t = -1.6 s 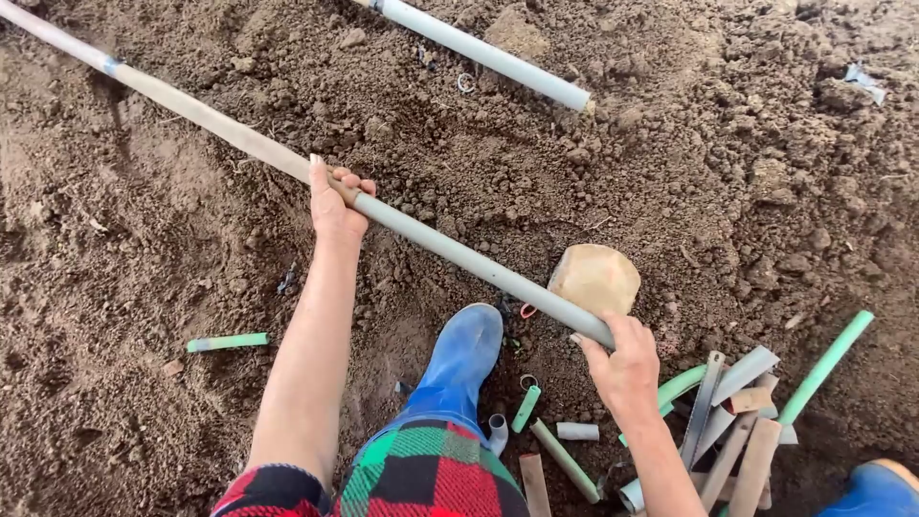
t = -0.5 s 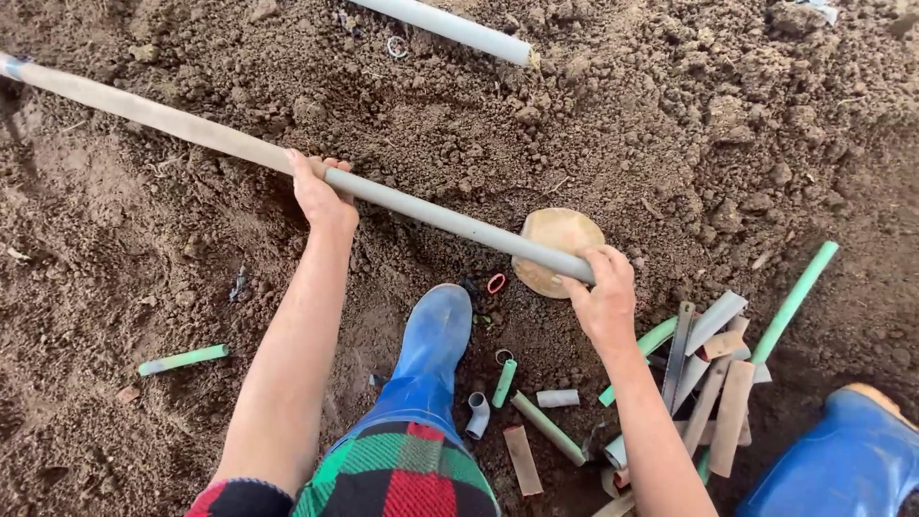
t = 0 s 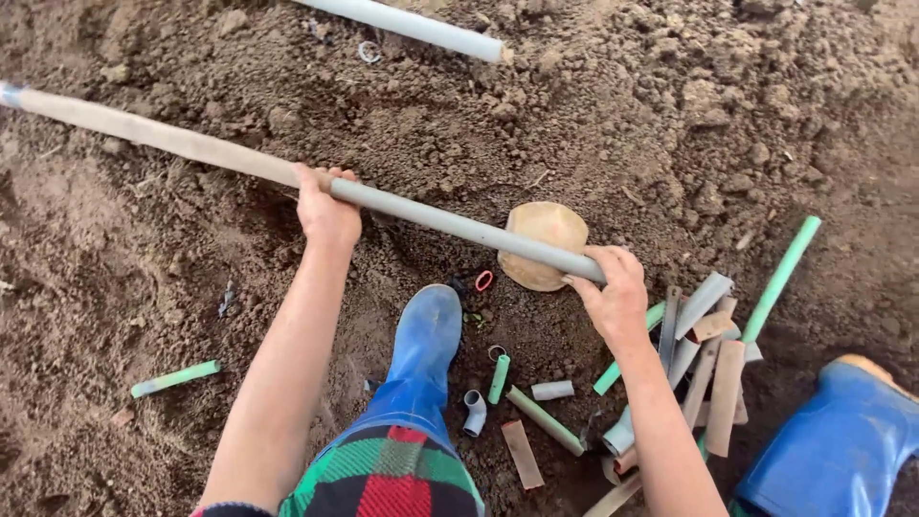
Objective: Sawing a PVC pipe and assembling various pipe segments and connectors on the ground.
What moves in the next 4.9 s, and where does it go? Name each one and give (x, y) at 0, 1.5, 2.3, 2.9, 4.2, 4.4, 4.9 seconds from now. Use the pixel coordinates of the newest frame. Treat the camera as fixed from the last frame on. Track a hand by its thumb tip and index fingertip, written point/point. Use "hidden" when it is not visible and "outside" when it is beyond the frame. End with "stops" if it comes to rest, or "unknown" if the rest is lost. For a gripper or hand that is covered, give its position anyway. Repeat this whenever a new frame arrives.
grey PVC pipe joined to tan hose: (448, 223) (461, 185) (452, 181) (457, 182) (442, 176) (444, 172) (440, 168)
small metal hand saw blade: (668, 340) (674, 340) (615, 285) (631, 239) (604, 258) (607, 254) (601, 273)
left hand: (288, 168)/(316, 173) (603, 241)/(590, 219) (599, 231)/(588, 212) (605, 236)/(590, 216) (582, 223)/(571, 204) (589, 225)/(577, 201) (589, 227)/(578, 199)
right hand: (568, 279)/(586, 249) (629, 379)/(651, 368) (583, 341)/(594, 320) (607, 285)/(607, 265) (580, 306)/(582, 284) (580, 309)/(585, 284) (578, 330)/(584, 306)

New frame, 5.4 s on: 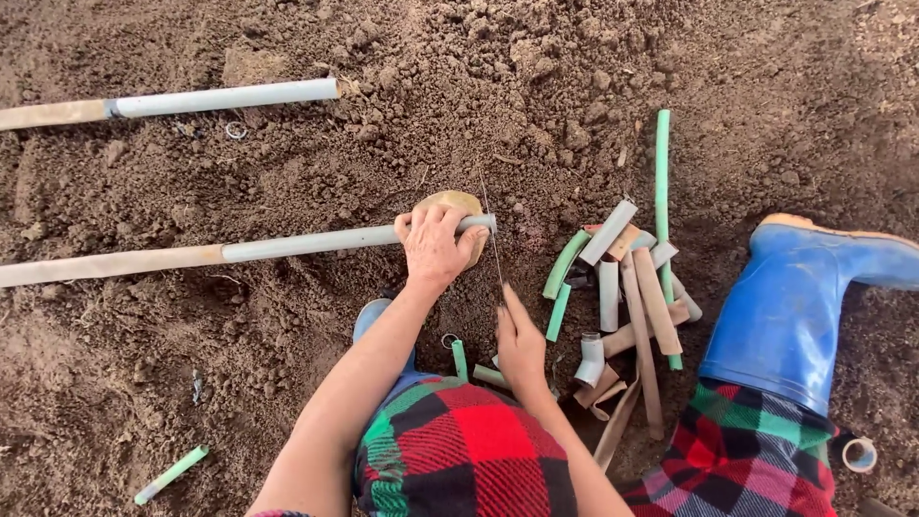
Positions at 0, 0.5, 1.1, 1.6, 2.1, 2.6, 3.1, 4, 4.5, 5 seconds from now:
small metal hand saw blade: (497, 258) (492, 230) (489, 218) (496, 220) (495, 258) (496, 271) (495, 262) (485, 218) (484, 217) (489, 234)
right hand: (505, 312)/(506, 287) (500, 288)/(501, 259) (497, 268)/(500, 241) (498, 273)/(503, 249) (502, 315)/(505, 287) (503, 329)/(506, 303) (502, 322)/(507, 294) (491, 271)/(499, 246) (490, 269)/(497, 245) (497, 288)/(500, 262)

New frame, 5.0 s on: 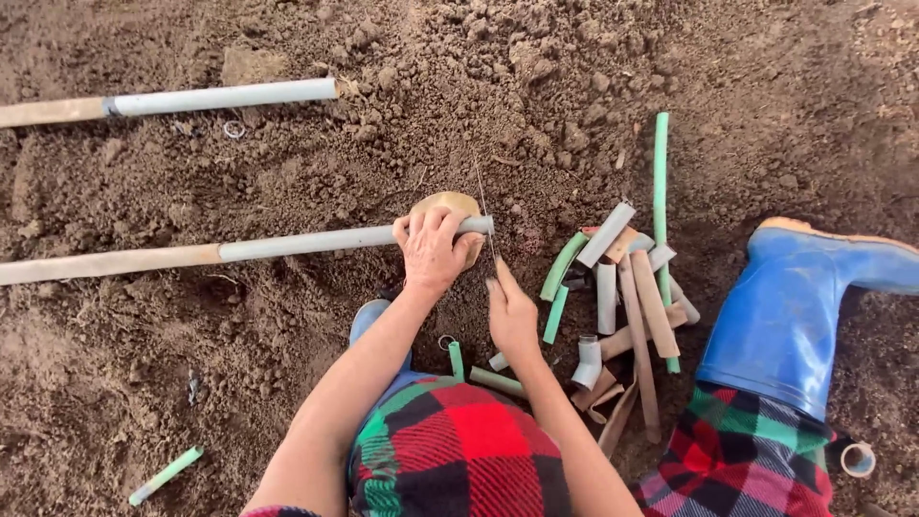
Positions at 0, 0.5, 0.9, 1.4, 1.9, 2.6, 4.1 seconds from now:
small metal hand saw blade: (488, 231) (493, 252) (495, 270) (489, 235) (496, 266) (496, 274) (491, 254)
right hand: (497, 285)/(500, 259) (498, 308)/(503, 282) (500, 326)/(506, 297) (494, 288)/(499, 261) (508, 323)/(507, 300) (508, 335)/(508, 311) (500, 309)/(500, 284)

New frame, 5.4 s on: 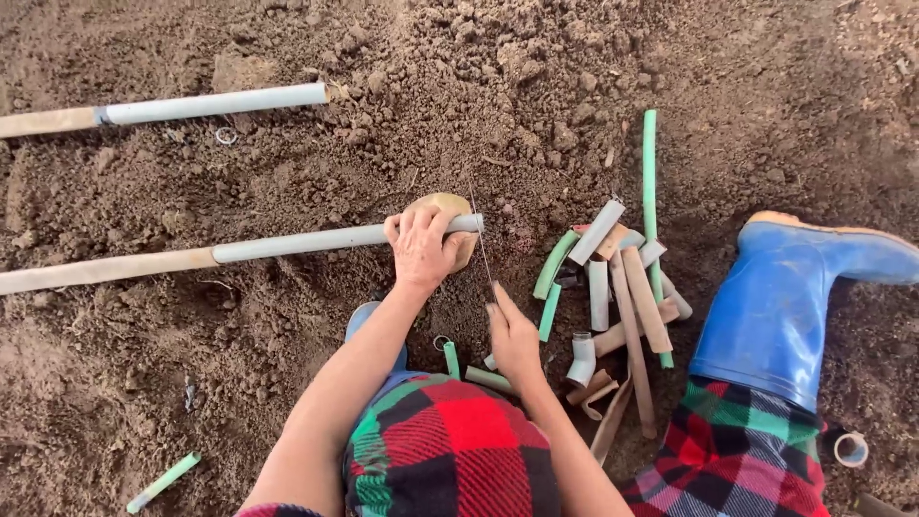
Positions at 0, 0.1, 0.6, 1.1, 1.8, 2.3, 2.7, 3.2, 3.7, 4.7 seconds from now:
small metal hand saw blade: (484, 256) (478, 225) (488, 271) (488, 275) (489, 281) (482, 247) (485, 273) (491, 291) (491, 280) (480, 243)
left hand: (468, 235)/(455, 214) (468, 235)/(454, 215) (470, 237)/(456, 213) (468, 239)/(455, 214) (468, 237)/(452, 213) (469, 235)/(455, 213) (464, 241)/(451, 217) (455, 247)/(455, 215) (447, 263)/(447, 231) (450, 272)/(444, 233)
right hand: (494, 307)/(496, 282) (487, 273)/(490, 250) (497, 330)/(499, 303) (496, 337)/(499, 308) (500, 339)/(501, 312) (494, 303)/(496, 279) (497, 321)/(496, 303) (501, 330)/(493, 323) (499, 329)/(500, 309) (490, 291)/(491, 272)

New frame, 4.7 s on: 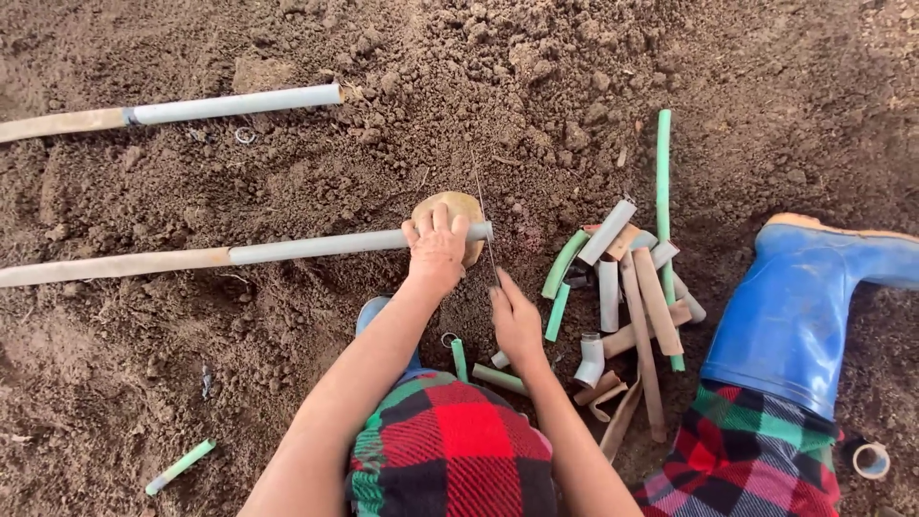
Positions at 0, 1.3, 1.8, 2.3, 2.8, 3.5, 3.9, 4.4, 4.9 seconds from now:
left hand: (460, 270)/(455, 231) (467, 276)/(459, 241) (466, 272)/(457, 235) (463, 274)/(460, 240) (464, 272)/(463, 242) (477, 256)/(460, 244) (477, 255)/(460, 247) (472, 255)/(462, 244) (463, 264)/(459, 245)

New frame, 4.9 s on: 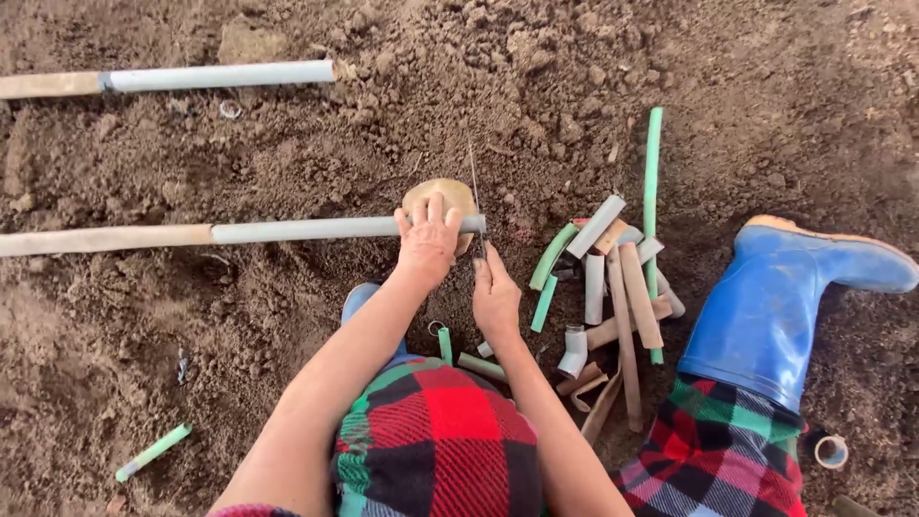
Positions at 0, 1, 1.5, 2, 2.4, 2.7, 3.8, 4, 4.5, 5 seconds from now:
small metal hand saw blade: (478, 215) (480, 216) (481, 266) (477, 225) (482, 275) (480, 233) (486, 233) (492, 298) (482, 246) (478, 228)
left hand: (449, 250)/(447, 231) (461, 240)/(447, 229) (461, 240)/(444, 229) (450, 255)/(444, 230) (459, 243)/(446, 233) (459, 243)/(446, 228) (470, 242)/(451, 230) (462, 247)/(452, 232) (456, 254)/(447, 232) (450, 258)/(445, 233)
right hand: (481, 261)/(488, 243) (487, 260)/(489, 249) (483, 321)/(487, 296) (481, 272)/(487, 250) (490, 328)/(493, 302) (486, 285)/(491, 262) (491, 286)/(496, 261) (497, 357)/(503, 326) (489, 299)/(493, 273) (487, 276)/(490, 251)

